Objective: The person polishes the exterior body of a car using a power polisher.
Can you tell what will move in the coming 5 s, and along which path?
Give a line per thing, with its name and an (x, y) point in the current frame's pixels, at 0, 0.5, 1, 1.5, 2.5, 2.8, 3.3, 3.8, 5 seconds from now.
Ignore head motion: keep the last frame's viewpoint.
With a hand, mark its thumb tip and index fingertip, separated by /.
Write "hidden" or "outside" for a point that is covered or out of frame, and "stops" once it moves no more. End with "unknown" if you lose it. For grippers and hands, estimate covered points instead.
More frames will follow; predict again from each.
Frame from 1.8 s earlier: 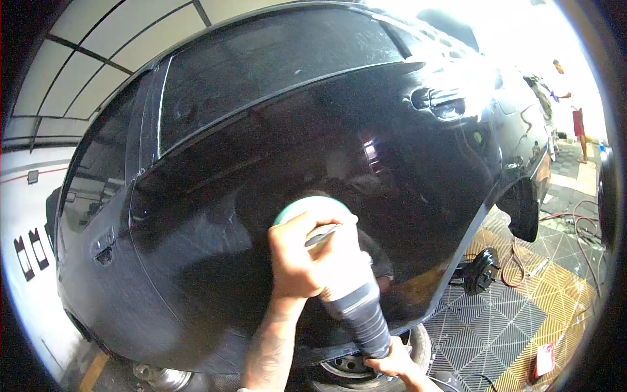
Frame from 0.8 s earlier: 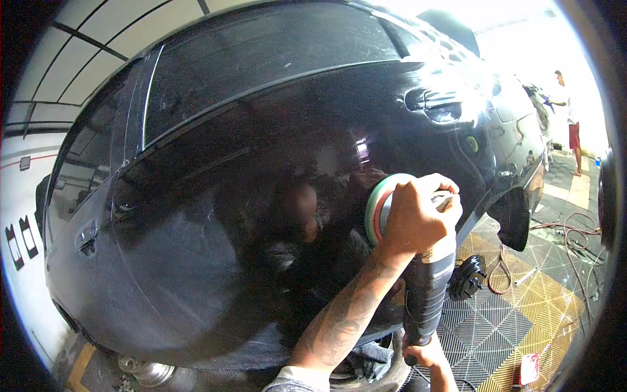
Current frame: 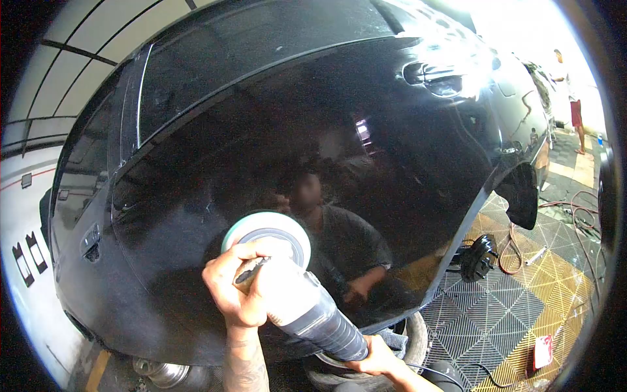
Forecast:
power polisher with green pad: (294, 296) (423, 268) (305, 311) (391, 294) (367, 319) (403, 314) (324, 349) (387, 335) (337, 360)
left hand: (266, 265)/(268, 250) (447, 233)/(452, 203) (286, 294)/(287, 279) (411, 262)/(410, 248) (390, 299)/(385, 288) (424, 296)/(427, 287) (334, 347)/(327, 335) (411, 330)/(414, 322) (350, 355)/(346, 347)
right hand: (343, 363)/(346, 348) (407, 351)/(412, 335) (345, 373)/(346, 358) (394, 363)/(399, 355) (381, 376)/(381, 367) (387, 375)/(390, 366) (355, 387)/(350, 370) (374, 385)/(374, 373) outside/(355, 385)

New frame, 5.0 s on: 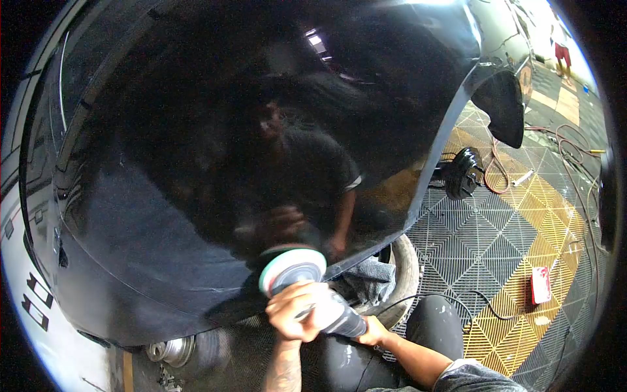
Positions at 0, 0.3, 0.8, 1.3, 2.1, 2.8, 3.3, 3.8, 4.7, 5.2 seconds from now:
power polisher with green pad: (319, 304) (331, 300) (398, 262) (309, 306) (403, 254) (288, 302) (405, 244) (343, 271) (411, 236) (342, 269)
left hand: (323, 306)/(318, 294) (339, 297)/(334, 286) (435, 248)/(438, 241) (303, 311)/(299, 298) (445, 241)/(448, 233) (264, 307)/(259, 293) (444, 227)/(447, 215) (346, 267)/(346, 253) (455, 216)/(457, 201) (347, 267)/(348, 245)
right hand: (352, 338)/(348, 324) (357, 337)/(352, 325) (376, 327)/(374, 317) (346, 338)/(342, 324) (376, 320)/(378, 310) (346, 330)/(348, 312) (390, 312)/(398, 283) (365, 314)/(368, 301) (390, 307)/(396, 285) (360, 316)/(362, 308)

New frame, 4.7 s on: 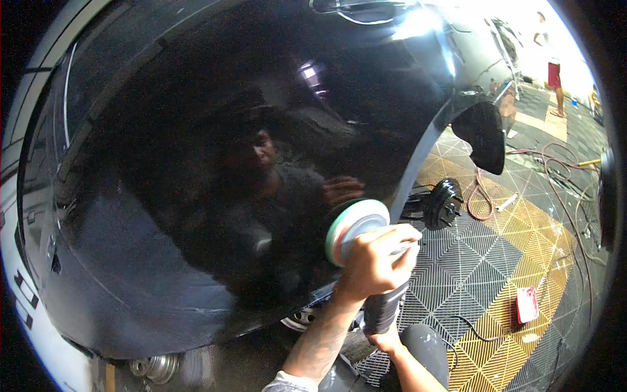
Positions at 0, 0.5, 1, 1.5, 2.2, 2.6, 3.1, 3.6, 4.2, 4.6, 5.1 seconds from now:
power polisher with green pad: (380, 267) (313, 296) (275, 306) (385, 256) (261, 310) (317, 290) (363, 257) (257, 308) (377, 250) (313, 280) (253, 297)
left hand: (414, 249)/(416, 236) (307, 293)/(309, 274) (254, 303)/(249, 285) (422, 233)/(422, 222) (234, 312)/(228, 291) (329, 272)/(328, 258) (387, 241)/(386, 226) (228, 308)/(226, 290) (408, 223)/(409, 211) (309, 270)/(306, 255) (226, 289)/(220, 267)
right hand: (365, 333)/(371, 312) (336, 341)/(338, 333) (320, 343)/(323, 326) (364, 327)/(369, 308) (313, 346)/(313, 329) (335, 342)/(340, 336) (357, 325)/(359, 316) (307, 347)/(308, 331) (365, 323)/(370, 314) (332, 335)/(334, 330) (305, 347)/(308, 333)

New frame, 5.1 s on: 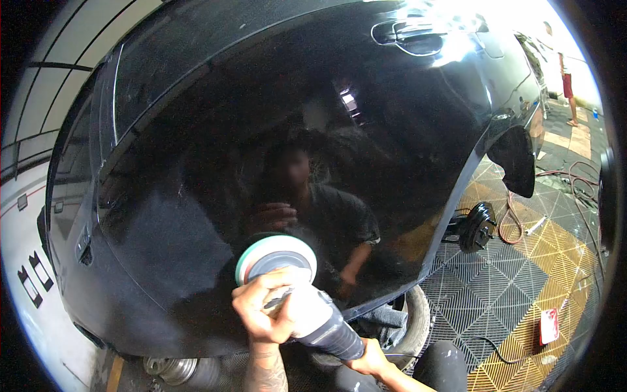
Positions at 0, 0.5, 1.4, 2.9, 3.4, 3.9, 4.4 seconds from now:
power polisher with green pad: (304, 308) (412, 261) (366, 284) (441, 247) (324, 293) (344, 281) (423, 250)
left hand: (298, 296)/(290, 276) (440, 234)/(440, 222) (390, 263)/(387, 248) (480, 223)/(481, 198) (324, 276)/(323, 261) (353, 250)/(349, 232) (462, 214)/(463, 200)
right hand: (341, 360)/(345, 347) (403, 335)/(409, 323) (371, 354)/(374, 348) (413, 333)/(421, 314) (352, 353)/(355, 341) (373, 344)/(374, 333) (403, 331)/(410, 317)

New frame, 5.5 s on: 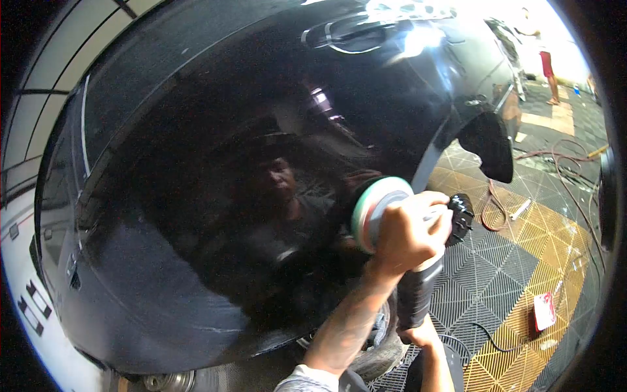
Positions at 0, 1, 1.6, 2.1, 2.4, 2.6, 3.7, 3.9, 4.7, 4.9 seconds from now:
power polisher with green pad: (413, 253) (250, 327) (400, 277) (301, 314) (286, 333) (324, 325) (279, 320) (344, 297) (236, 306) (231, 306)
left hand: (444, 215)/(443, 205) (205, 327)/(201, 308) (432, 252)/(432, 243) (283, 308)/(283, 294) (269, 334)/(266, 318) (324, 321)/(324, 309) (260, 316)/(258, 298) (352, 283)/(351, 266) (192, 281)/(197, 266) (207, 285)/(216, 268)
right hand: (396, 333)/(402, 320) (321, 359)/(321, 340) (387, 343)/(391, 330) (337, 357)/(339, 347) (338, 361)/(337, 346) (352, 364)/(351, 354) (330, 362)/(331, 347) (360, 355)/(363, 348) (290, 372)/(306, 308) (253, 351)/(265, 288)

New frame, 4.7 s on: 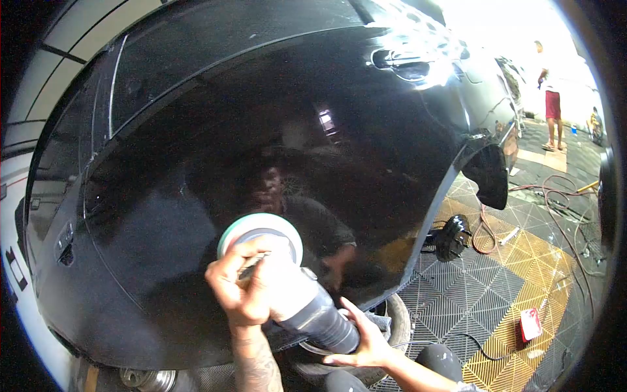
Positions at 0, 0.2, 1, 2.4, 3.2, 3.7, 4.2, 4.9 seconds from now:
power polisher with green pad: (290, 292) (295, 289) (401, 225) (454, 257) (327, 286) (391, 257) (296, 321) (373, 273)
left hand: (266, 259)/(270, 244) (288, 263)/(290, 247) (422, 170)/(418, 163) outside outside outside outside outside
right hand: (327, 364)/(344, 300) (302, 341)/(325, 272) (390, 260)/(433, 196) (436, 235)/(463, 190) (311, 316)/(362, 265) (378, 267)/(420, 218) (295, 341)/(308, 285) (355, 284)/(398, 230)

